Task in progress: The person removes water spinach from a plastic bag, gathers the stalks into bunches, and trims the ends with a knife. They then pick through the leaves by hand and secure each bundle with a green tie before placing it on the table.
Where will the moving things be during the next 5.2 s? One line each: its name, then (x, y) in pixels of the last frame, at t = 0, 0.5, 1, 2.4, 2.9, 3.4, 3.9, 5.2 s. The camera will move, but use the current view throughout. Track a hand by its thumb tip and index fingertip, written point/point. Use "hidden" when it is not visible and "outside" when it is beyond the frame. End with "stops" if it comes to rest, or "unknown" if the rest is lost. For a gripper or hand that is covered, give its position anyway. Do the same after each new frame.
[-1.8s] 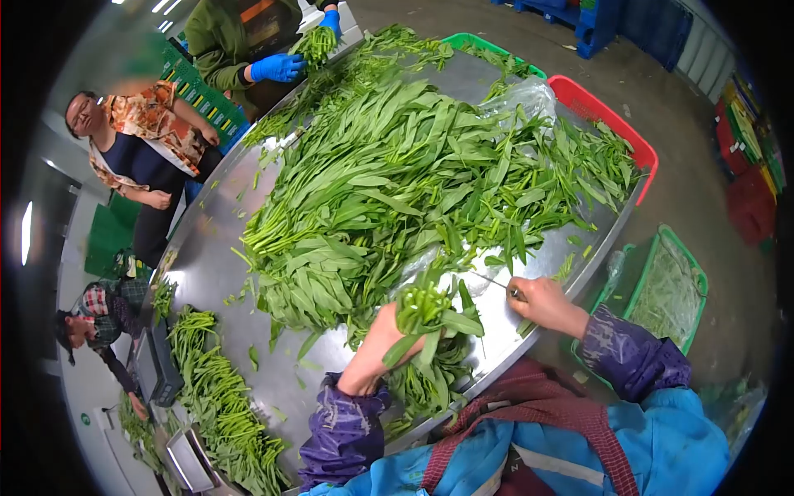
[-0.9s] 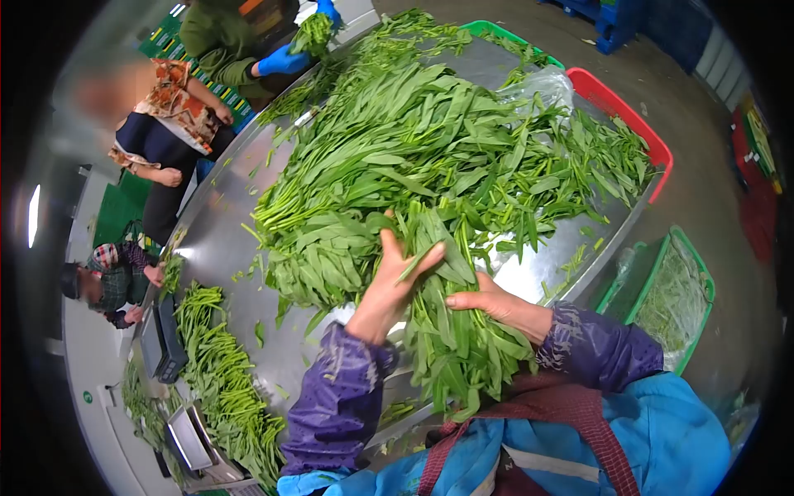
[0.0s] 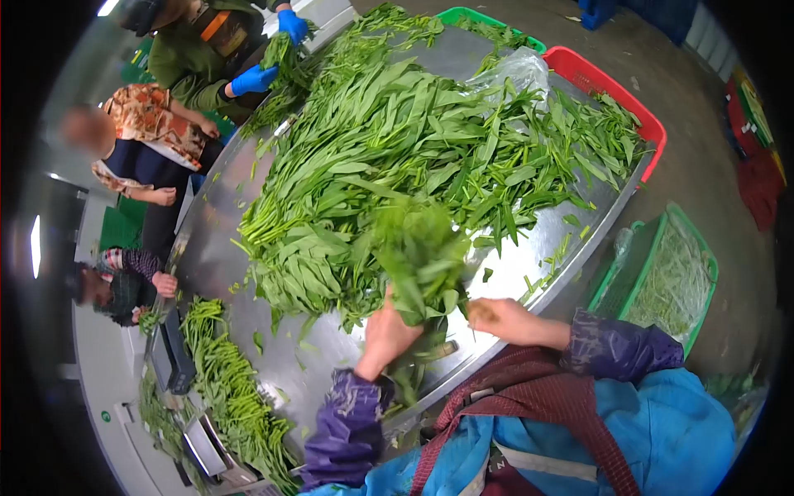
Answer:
bunch of water spinach: (419, 273) (421, 309) (413, 321) (415, 320) (410, 322) (386, 312) (393, 313) (401, 322)
left hand: (422, 322)/(400, 286) (413, 350)/(392, 310) (397, 371)/(376, 337) (375, 378)/(372, 324) (370, 368)/(377, 318) (393, 371)/(369, 344) (397, 372)/(374, 347) (405, 379)/(390, 354)
right hand: (471, 325)/(466, 309) (484, 333)/(481, 322) (482, 274)/(475, 261) (468, 212)/(471, 213) (443, 248)/(453, 234) (475, 193)/(474, 198) (398, 261)/(399, 243) (446, 194)/(443, 181)

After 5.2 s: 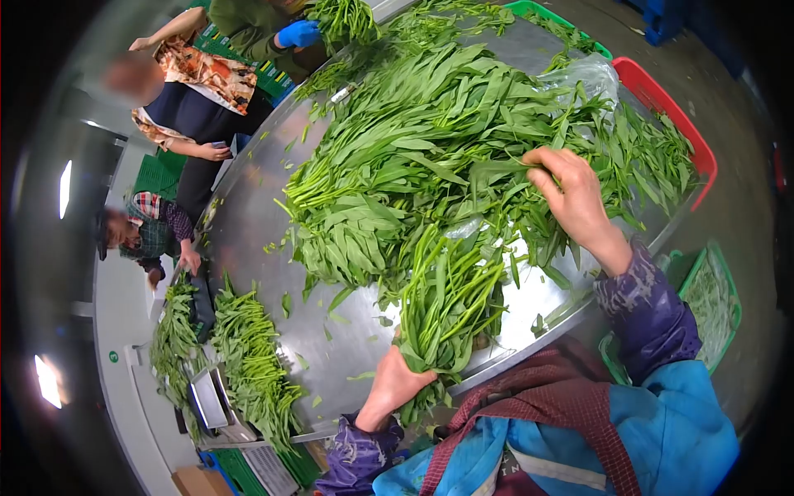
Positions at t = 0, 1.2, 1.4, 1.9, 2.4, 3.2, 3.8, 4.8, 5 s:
bunch of water spinach: (444, 310) (424, 305) (436, 307) (434, 312) (436, 313) (439, 315) (445, 311) (444, 310) (469, 321)
leafy water spinach sprig: hidden hidden hidden hidden (530, 218) (511, 237) (525, 221) (536, 219) (542, 217)
left hand: (437, 368)/(427, 340) (440, 355)/(431, 331) (446, 359)/(438, 333) (442, 367)/(432, 335) (443, 370)/(431, 333) (444, 376)/(431, 329) (444, 376)/(435, 334) (440, 388)/(434, 335) (451, 390)/(449, 336)
right hand: (519, 189)/(517, 176) (516, 230)/(507, 210) (482, 261)/(485, 247) (478, 264)/(480, 254) (520, 194)/(514, 192) (506, 247)/(498, 233) (523, 226)/(518, 222) (526, 226)/(519, 221) (498, 273)/(487, 260)

